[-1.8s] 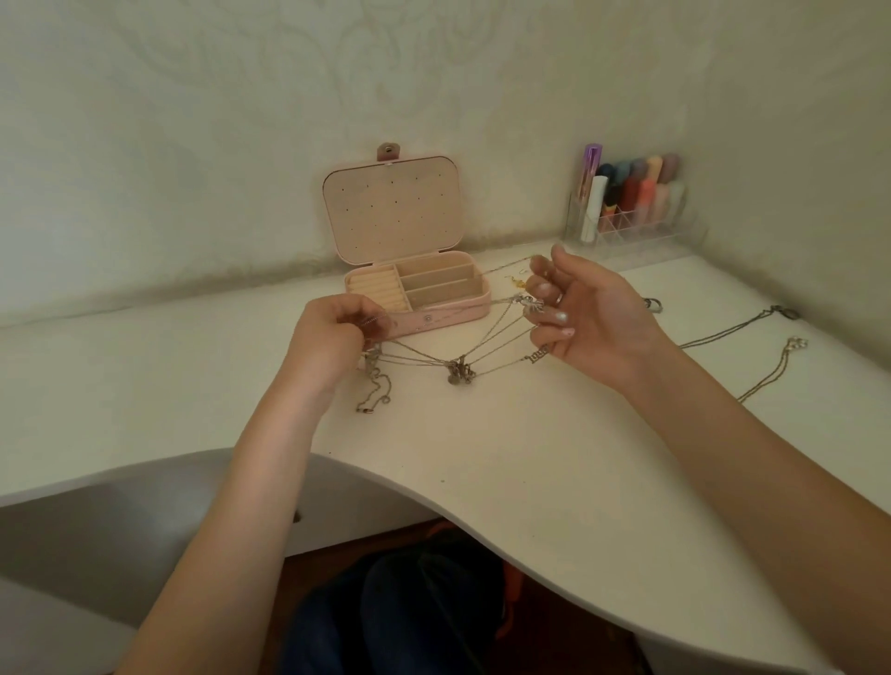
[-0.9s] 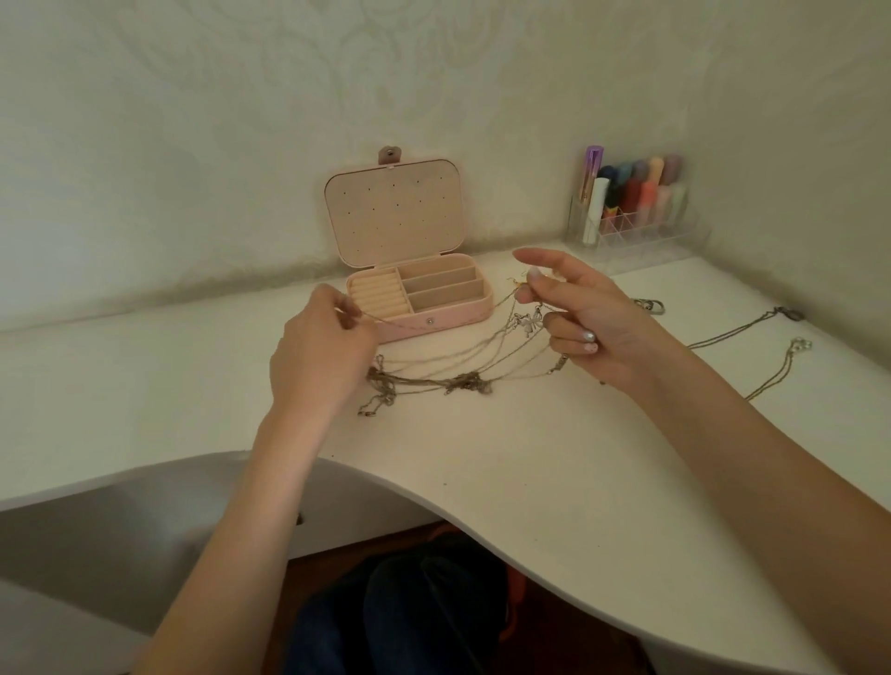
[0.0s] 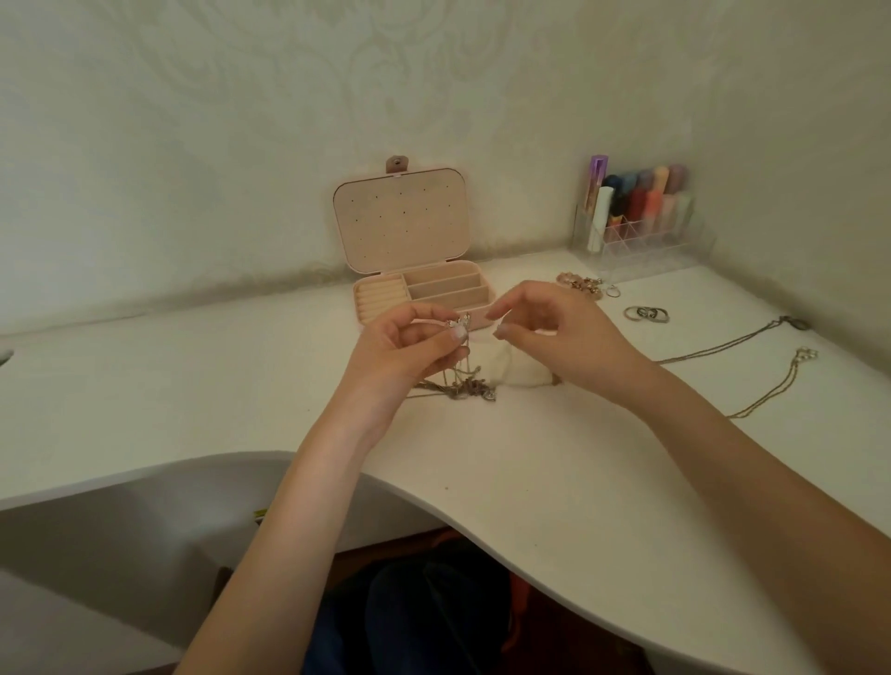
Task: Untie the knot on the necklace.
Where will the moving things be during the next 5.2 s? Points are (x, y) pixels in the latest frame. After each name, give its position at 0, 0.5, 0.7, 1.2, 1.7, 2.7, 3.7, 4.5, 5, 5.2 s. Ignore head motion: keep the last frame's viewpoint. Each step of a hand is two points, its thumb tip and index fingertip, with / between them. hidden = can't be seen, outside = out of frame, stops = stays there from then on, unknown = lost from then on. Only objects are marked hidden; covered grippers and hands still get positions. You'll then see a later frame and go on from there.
tangled silver necklaces: (468, 379) (484, 373) (483, 374) (456, 375) (436, 381) (424, 389) (421, 391) (418, 392) (412, 389) (409, 391)
left hand: (464, 336)/(458, 319) (489, 332)/(489, 337) (491, 334)/(492, 346) (373, 293)/(369, 315) (386, 272)/(412, 336) (400, 304)/(435, 388) (389, 306)/(396, 334) (403, 328)/(408, 342) (315, 299)/(336, 316) (328, 300)/(348, 321)
right hand: (497, 327)/(489, 316) (498, 301)/(502, 308) (530, 270)/(528, 280) (578, 229)/(580, 243) (604, 217)/(596, 230) (609, 215)/(601, 227) (604, 224)/(597, 239) (608, 226)/(606, 242) (596, 235)/(587, 248) (592, 238)/(585, 250)

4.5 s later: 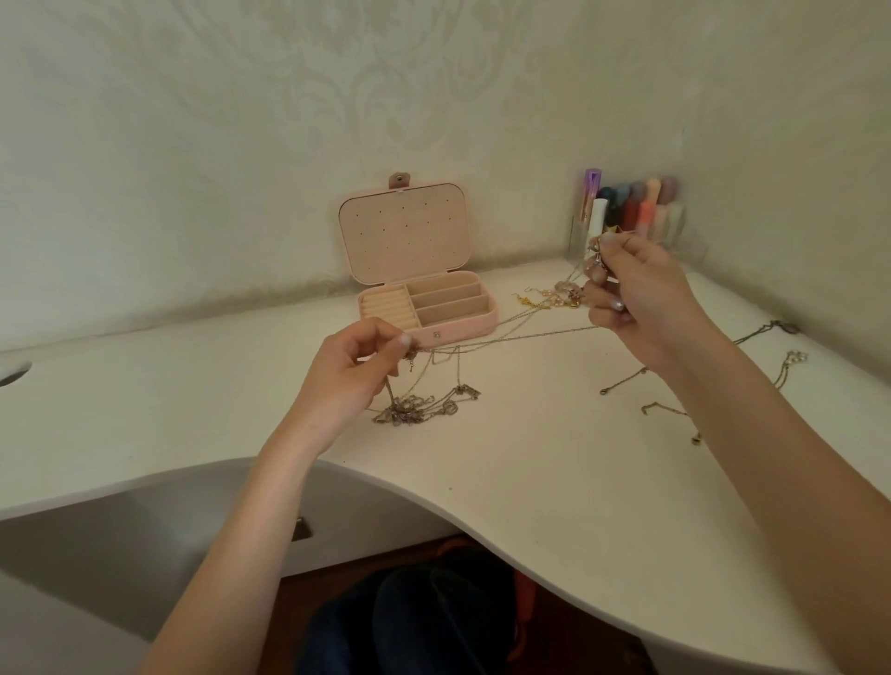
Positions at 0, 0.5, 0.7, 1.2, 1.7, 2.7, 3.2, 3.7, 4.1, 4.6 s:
tangled silver necklaces: (422, 397) (416, 394) (413, 396) (419, 397) (446, 387) (470, 419) (466, 413) stops
left hand: (407, 335)/(412, 349) (323, 309)/(343, 325) (335, 310)/(355, 330) (383, 340)/(381, 359) (461, 390)/(444, 340) (439, 349)/(458, 358) (453, 376)/(465, 362) (465, 364)/(464, 371) (461, 370)/(457, 375) (447, 362)/(445, 369)
right hand: (601, 236)/(599, 252) (589, 245)/(582, 258) (586, 248)/(580, 259) (601, 248)/(596, 254) (582, 215)/(579, 225) (502, 400)/(505, 407) (456, 362)/(456, 362) (472, 362)/(464, 339) (463, 358)/(466, 339) (478, 356)/(471, 336)

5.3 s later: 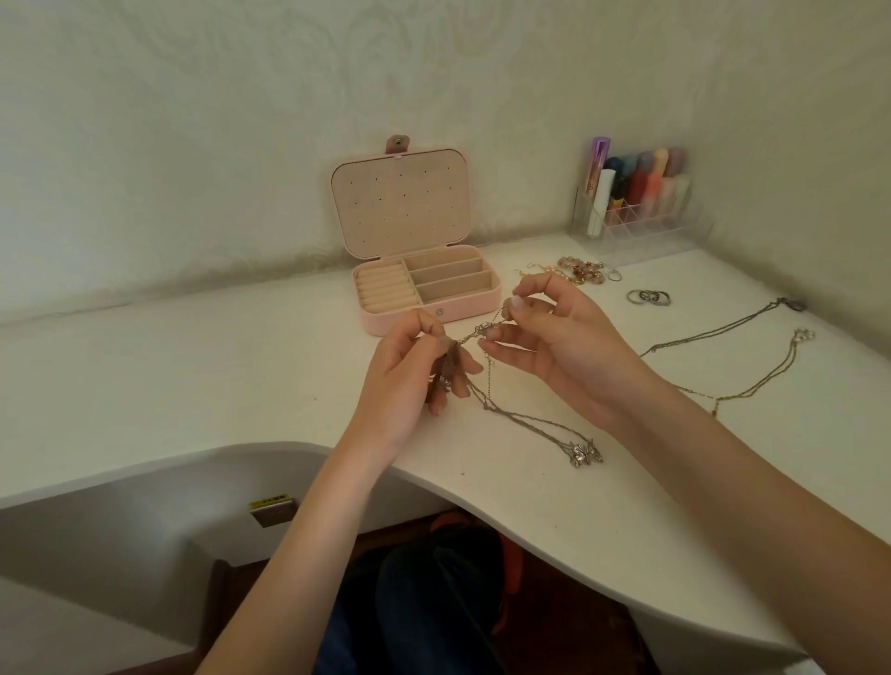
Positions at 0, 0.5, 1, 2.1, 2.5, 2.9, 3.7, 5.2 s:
left hand: (440, 339)/(443, 347) (434, 315)/(437, 328) (452, 322)/(450, 336) (442, 331)/(452, 326) (451, 340)/(453, 322) (480, 349)/(472, 347) (432, 318)/(443, 337) (453, 331)/(459, 340)
right hand: (504, 302)/(511, 293) (499, 337)/(456, 344) (504, 322)/(511, 333) (503, 306)/(498, 336) (518, 297)/(515, 326) (522, 296)/(520, 323) (466, 347)/(464, 350) (477, 336)/(507, 357)

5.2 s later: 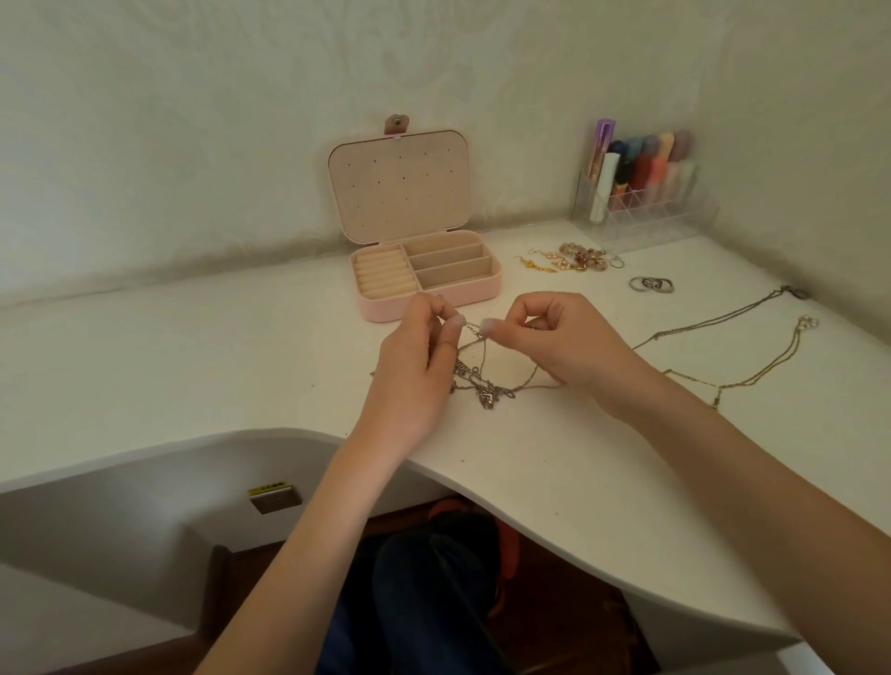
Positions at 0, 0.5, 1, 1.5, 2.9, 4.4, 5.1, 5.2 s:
tangled silver necklaces: (479, 379) (480, 379) (480, 378) (487, 383) (490, 382) (456, 369) stops
left hand: (453, 317)/(460, 326) (458, 319)/(459, 327) (462, 320)/(464, 331) (481, 339)/(459, 357) (492, 339)/(489, 327) (456, 275)/(422, 320) (419, 216)/(457, 321) (412, 215)/(461, 326)
right hand: (478, 322)/(509, 344) (484, 324)/(493, 332) (479, 320)/(501, 343) (488, 312)/(513, 331) (488, 317)/(498, 348) (510, 291)/(510, 333) (521, 279)/(517, 314) (525, 269)/(514, 311)

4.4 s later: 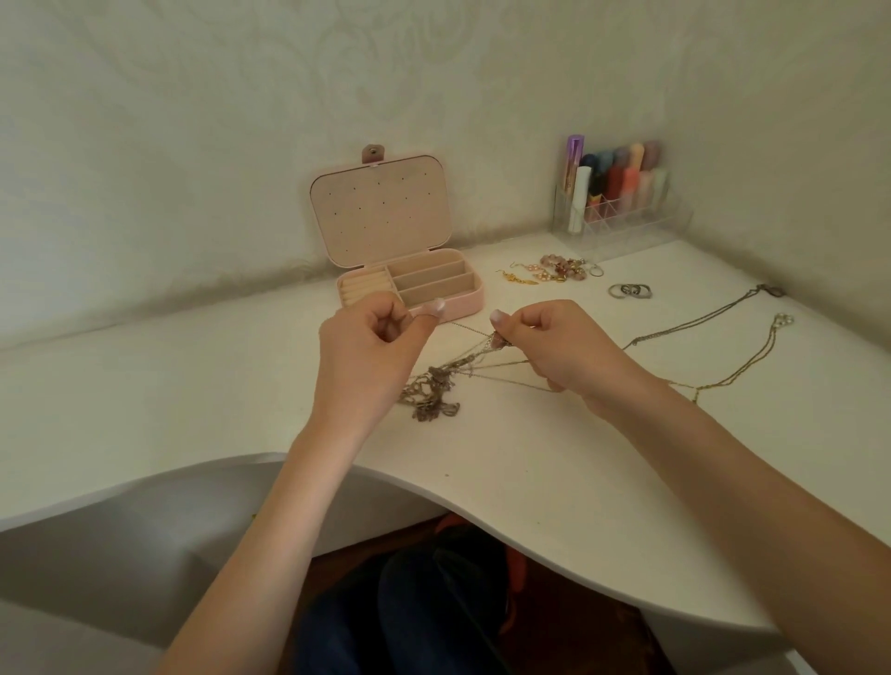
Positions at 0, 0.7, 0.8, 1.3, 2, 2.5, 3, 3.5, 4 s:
tangled silver necklaces: (437, 385) (435, 387) (435, 386) (441, 386) (463, 384) (461, 393) (464, 384) (453, 379) (433, 390)
left hand: (431, 296)/(401, 340) (390, 242)/(435, 339) (383, 241)/(439, 344) (392, 252)/(457, 331) (483, 332)/(494, 351) (460, 339)/(475, 344) (460, 340)/(460, 304) (417, 335)/(368, 280) (400, 333)/(363, 304)
right hand: (486, 307)/(488, 348) (494, 295)/(493, 329) (497, 286)/(491, 326) (479, 308)/(467, 320) (500, 293)/(496, 315) (464, 327)/(470, 343) (478, 327)/(482, 306) (510, 304)/(514, 284) (528, 290)/(519, 267)

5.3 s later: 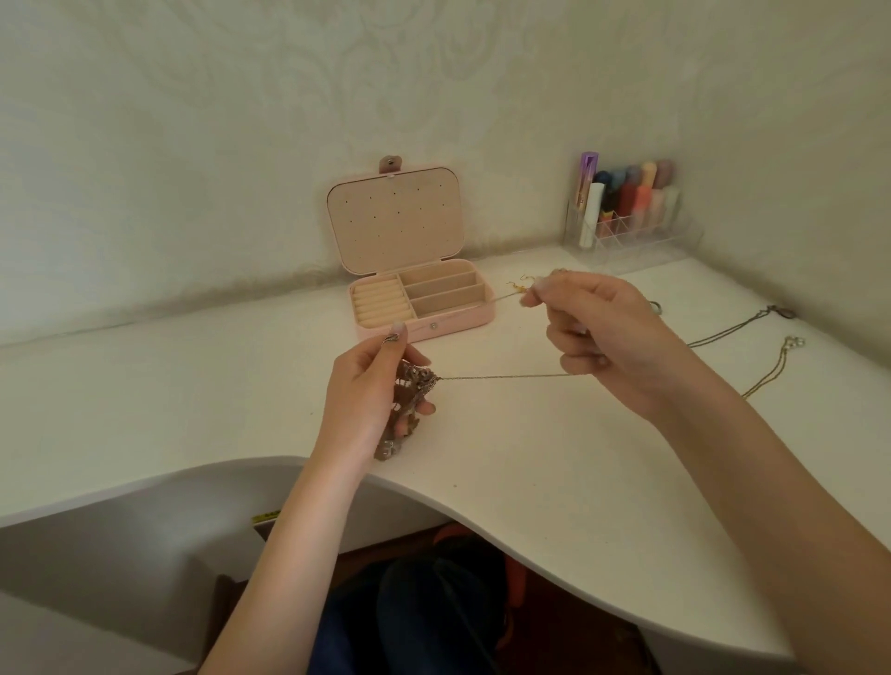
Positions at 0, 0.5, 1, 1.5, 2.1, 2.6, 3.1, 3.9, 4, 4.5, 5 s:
tangled silver necklaces: (412, 392) (425, 403) (434, 397) (445, 390) (445, 396) (470, 387) (465, 415) (436, 389) (430, 394) (444, 400) (447, 413)
left hand: (402, 321)/(422, 364) (427, 341)/(427, 388) (441, 347)/(442, 388) (454, 373)/(462, 380) (448, 353)/(464, 377) (460, 381)/(445, 385) (461, 384)/(421, 383) (358, 345)/(354, 364) (358, 345)/(357, 351) (379, 361)/(405, 349) (429, 327)/(450, 333)
right hand: (534, 284)/(528, 308) (518, 341)/(514, 338) (452, 375)/(460, 388) (464, 358)/(465, 375) (459, 376)/(454, 373) (481, 342)/(478, 346) (467, 344)/(458, 368) (485, 350)/(479, 347) (493, 336)/(488, 349) (549, 280)/(535, 297) (502, 320)/(510, 346)

